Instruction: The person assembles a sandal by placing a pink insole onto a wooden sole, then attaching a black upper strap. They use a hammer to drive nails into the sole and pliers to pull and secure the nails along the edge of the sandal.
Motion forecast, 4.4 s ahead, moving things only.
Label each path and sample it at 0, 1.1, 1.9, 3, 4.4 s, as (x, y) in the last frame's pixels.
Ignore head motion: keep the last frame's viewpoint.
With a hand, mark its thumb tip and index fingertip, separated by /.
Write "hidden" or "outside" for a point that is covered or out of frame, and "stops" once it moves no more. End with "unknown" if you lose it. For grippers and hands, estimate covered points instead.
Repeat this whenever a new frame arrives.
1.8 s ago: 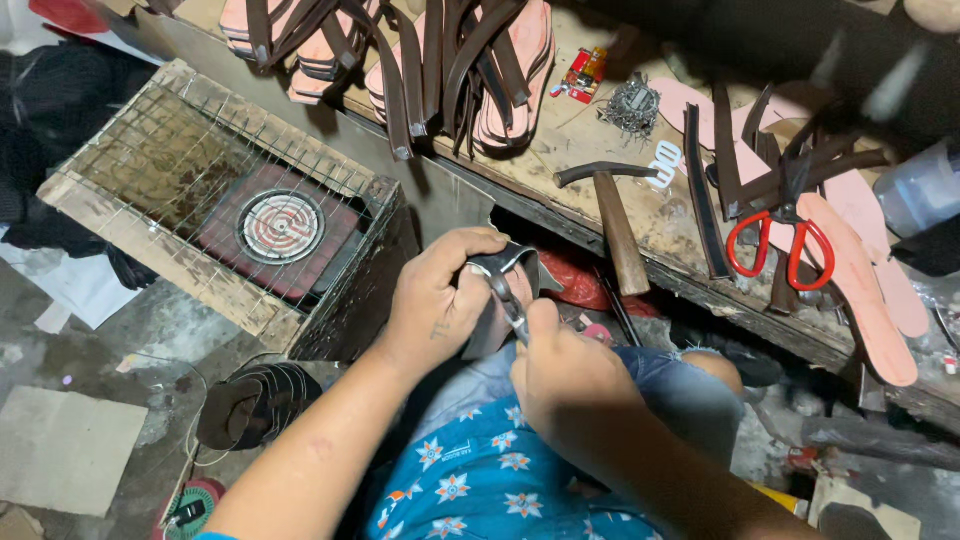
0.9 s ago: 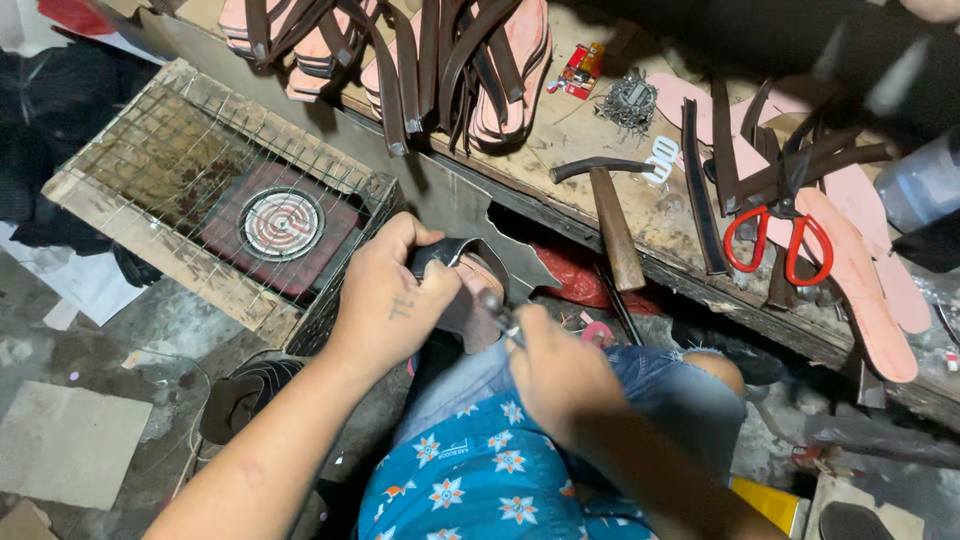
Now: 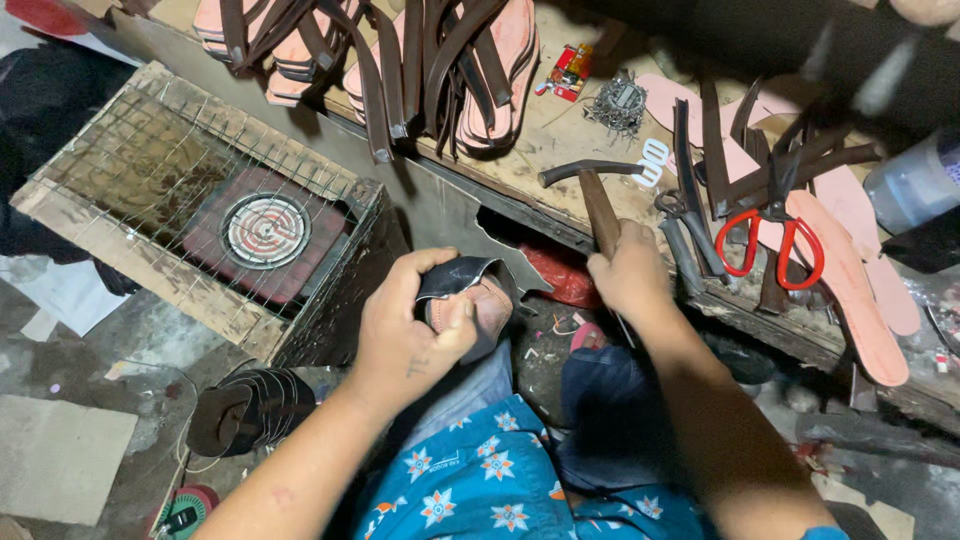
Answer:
black shoe with pink insole on wooden last: (471, 305) (544, 406) (556, 411) (469, 323) (447, 356)
metal pliers with grey handles: (687, 240) (687, 240) (687, 240) (681, 231) (542, 424)
hammer with wooden handle: (603, 219) (720, 442) (792, 425) (816, 244) (816, 244)
left hand: (463, 304)/(445, 257) (617, 384)/(616, 374) (623, 389)/(625, 375) (478, 312)/(467, 274) (459, 391)/(461, 346)
right hand: (589, 256)/(620, 227) (681, 462)/(685, 464) (747, 443)/(752, 440) (666, 269)/(703, 221) (535, 430)/(509, 448)

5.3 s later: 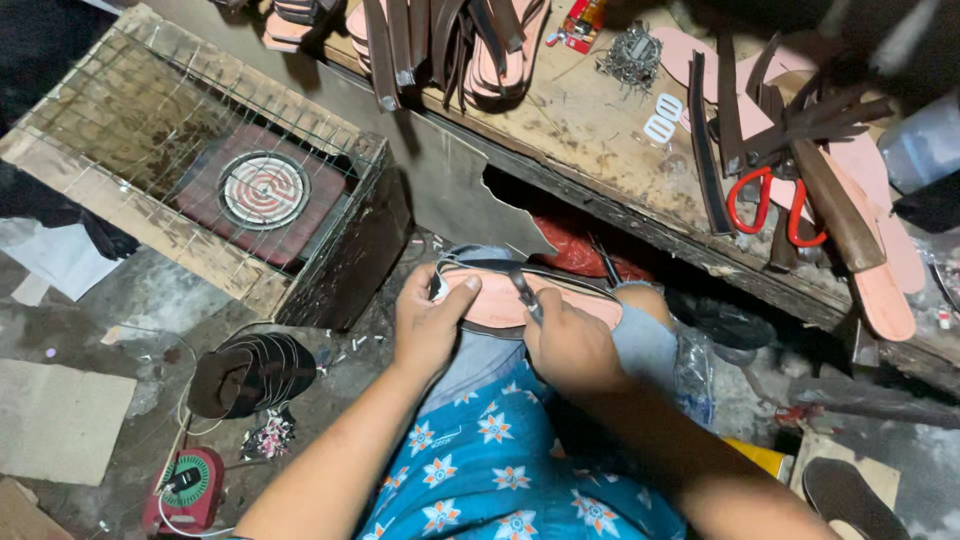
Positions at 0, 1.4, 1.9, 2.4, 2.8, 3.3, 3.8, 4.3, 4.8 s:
black shoe with pink insole on wooden last: (525, 300) (541, 307) (494, 288) (544, 339) (553, 332) (579, 328) stops
metal pliers with grey handles: (533, 305) (529, 326) (587, 343) (664, 359) (653, 379) (653, 359) (643, 344) (644, 336) (634, 353)
left hand: (473, 279)/(463, 264) (490, 316)/(487, 287) (479, 277)/(464, 220) (570, 335)/(582, 286) (614, 354)/(625, 315) (630, 338)/(632, 300) (620, 325)/(639, 288) (624, 310)/(629, 296) (602, 335)/(607, 281)
right hand: (526, 318)/(541, 304) (525, 349)/(533, 322) (559, 351)/(564, 331) (635, 363)/(628, 332) (637, 401)/(648, 366) (633, 368)/(649, 351) (633, 365)/(646, 355) (637, 363)/(650, 356) (629, 364)/(641, 354)

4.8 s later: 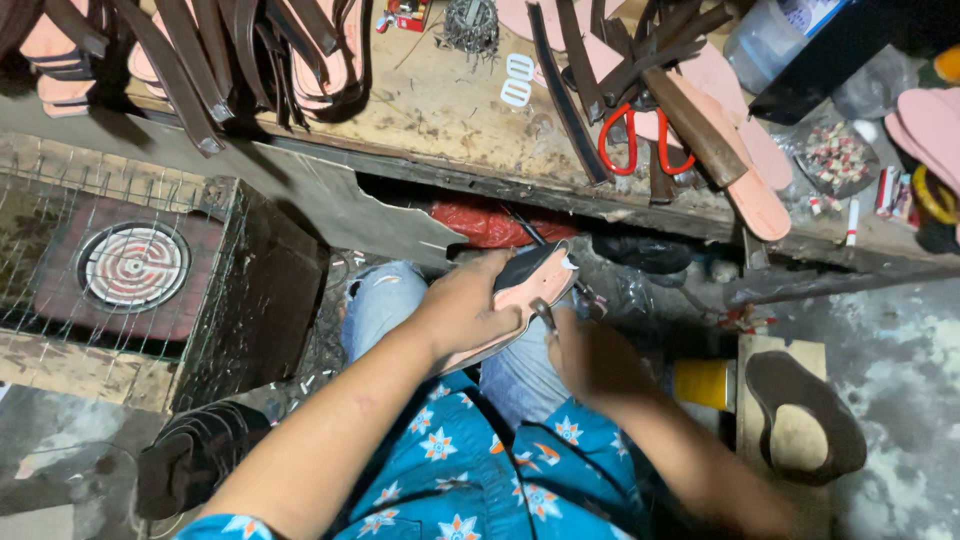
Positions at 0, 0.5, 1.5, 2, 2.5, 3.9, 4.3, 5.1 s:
black shoe with pink insole on wooden last: (492, 307) (474, 316) (446, 288) (454, 331) (350, 295) (477, 304) (485, 316) (490, 305)
metal pliers with grey handles: (547, 321) (573, 383) hidden hidden hidden (657, 283) (605, 333) (590, 299)
left hand: (514, 313)/(506, 257) (467, 285)/(496, 249) (419, 295)/(435, 261) (362, 272)/(382, 240) (353, 276)/(328, 221) (532, 308)/(543, 251) (546, 323)/(556, 273) (557, 303)/(557, 266)
right hand: (550, 330)/(560, 316) (558, 394)/(568, 345) (536, 371)/(527, 352) (532, 346)/(497, 345) (567, 398)/(579, 353) (615, 281)/(622, 273) (596, 355)/(599, 334) (570, 304)/(581, 292)

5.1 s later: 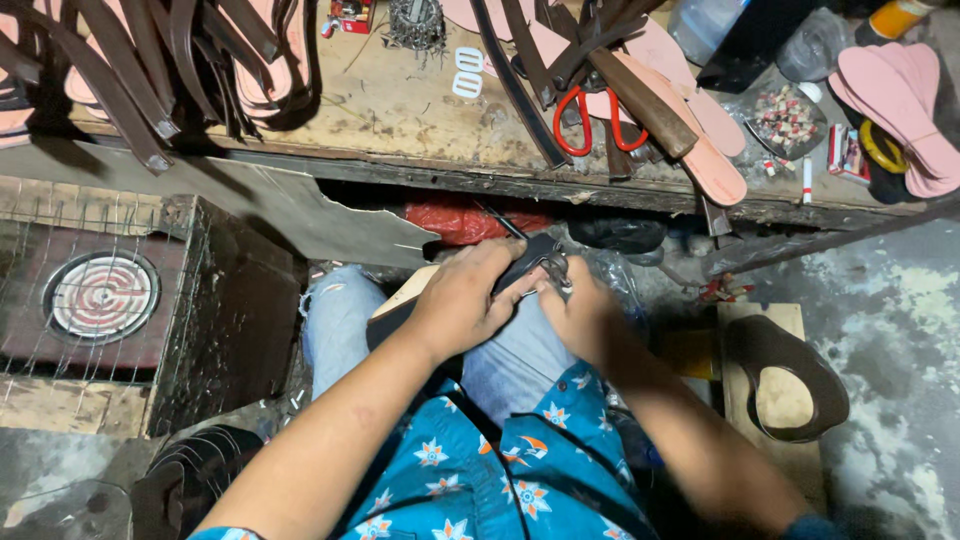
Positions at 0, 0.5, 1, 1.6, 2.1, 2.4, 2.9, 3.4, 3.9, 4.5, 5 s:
black shoe with pink insole on wooden last: (459, 294) (461, 304) (464, 298) (462, 304) (462, 307) (463, 313) (466, 313) (468, 319) stops
metal pliers with grey handles: (561, 280) (558, 289) (557, 295) (553, 279) (554, 292) (563, 298) (560, 308) (566, 307) (569, 307) (569, 310) (572, 318)
left hand: (526, 285)/(522, 248) (527, 297)/(538, 253) (534, 293)/(533, 256) (536, 293)/(535, 264) (535, 285)/(535, 250) (539, 305)/(537, 257) (534, 301)/(540, 262) (543, 306)/(534, 281) (548, 308)/(540, 284) (551, 308)/(547, 284) (556, 316)/(553, 285)
right hand: (543, 287)/(552, 274) (564, 309)/(566, 280) (543, 296)/(557, 281) (571, 297)/(573, 296) (566, 313)/(563, 301) (574, 321)/(571, 298) (558, 336)/(567, 318) (576, 328)/(581, 319) (581, 325)/(583, 314) (578, 329)/(579, 321) (586, 330)/(589, 331)

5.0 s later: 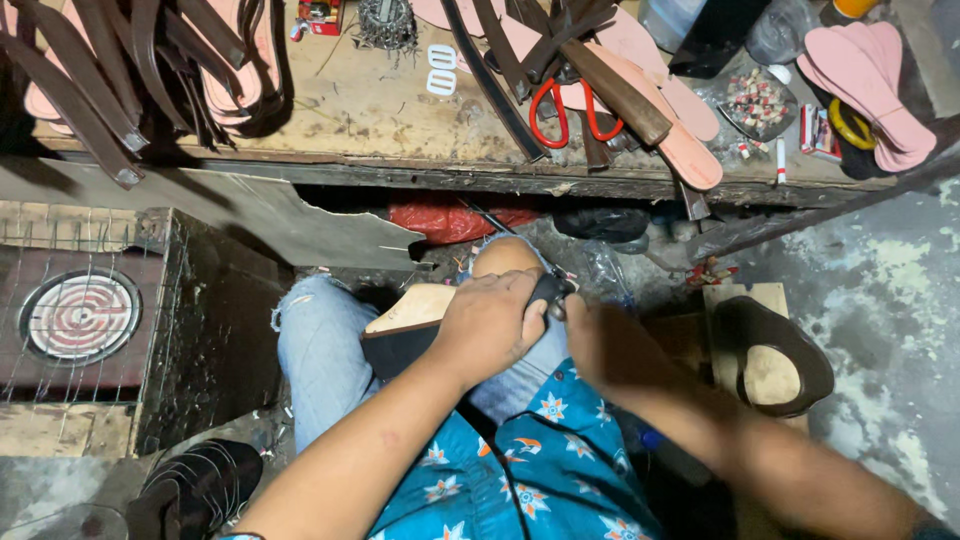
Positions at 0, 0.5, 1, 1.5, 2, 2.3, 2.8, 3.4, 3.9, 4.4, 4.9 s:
black shoe with pink insole on wooden last: (456, 324) (459, 326) (457, 324) (457, 324) (461, 328) (459, 322) (459, 323) (458, 324) (464, 312) (462, 307) (468, 298)
metal pliers with grey handles: (559, 309) (565, 310) (560, 312) (555, 309) (557, 324) (551, 309) (555, 318) (560, 318) (541, 319) (578, 407) (578, 407)
left hand: (543, 308)/(538, 277) (542, 309)/(533, 286) (541, 306)/(532, 285) (543, 307)/(531, 293) (539, 316)/(535, 287) (537, 304)/(537, 282) (532, 311)/(534, 283) (532, 313)/(533, 285) (530, 294)/(528, 279) (526, 302)/(531, 274) (504, 315)/(490, 264)
right hand: (574, 320)/(577, 321) (570, 326)/(577, 311) (565, 325)/(571, 315) (564, 322)/(568, 321) (559, 336)/(569, 326) (557, 321)/(561, 317) (547, 339)/(565, 322) (553, 350)/(556, 326) (518, 341)/(535, 316) (595, 232)/(614, 199) (605, 102)/(643, 79)

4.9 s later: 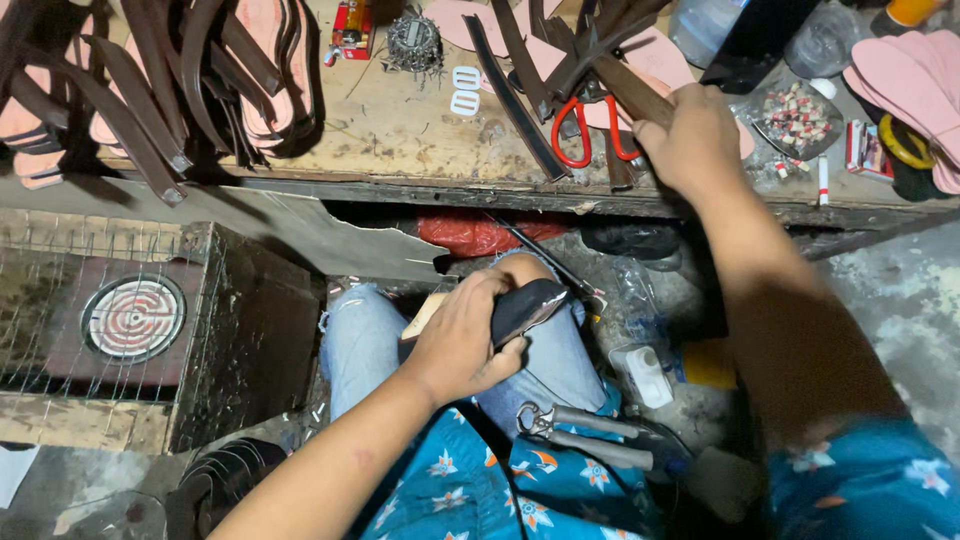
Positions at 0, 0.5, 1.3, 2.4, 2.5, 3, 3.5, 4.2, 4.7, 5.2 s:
black shoe with pink insole on wooden last: (483, 320) (482, 329) (483, 328) (312, 319) (304, 325) (284, 348) (340, 366) (387, 372) (366, 349) (369, 337)
metal pliers with grey handles: (585, 434) (585, 434) (585, 434) hidden hidden hidden (450, 397) (480, 392) (448, 364) (440, 353)
hammer with wooden handle: (642, 96) (636, 309) (634, 340) (648, 128) (653, 141) stops
left hand: (520, 338)/(507, 286) (501, 331)/(510, 274) (503, 325)/(507, 277) (320, 319)/(280, 257) (310, 314)/(272, 261) (313, 336)/(279, 289) (392, 368)/(358, 321) (438, 390)/(418, 335) (410, 369)/(390, 305) (407, 361)/(381, 295)
right hand: (631, 122)/(671, 99) (629, 335)/(627, 341) (599, 345)/(609, 340) (623, 206)/(646, 187) (578, 283)/(589, 269) (555, 369)/(554, 336) (459, 428)/(433, 409) (519, 436)/(480, 349) (448, 372)/(447, 347) (465, 381)/(470, 341)

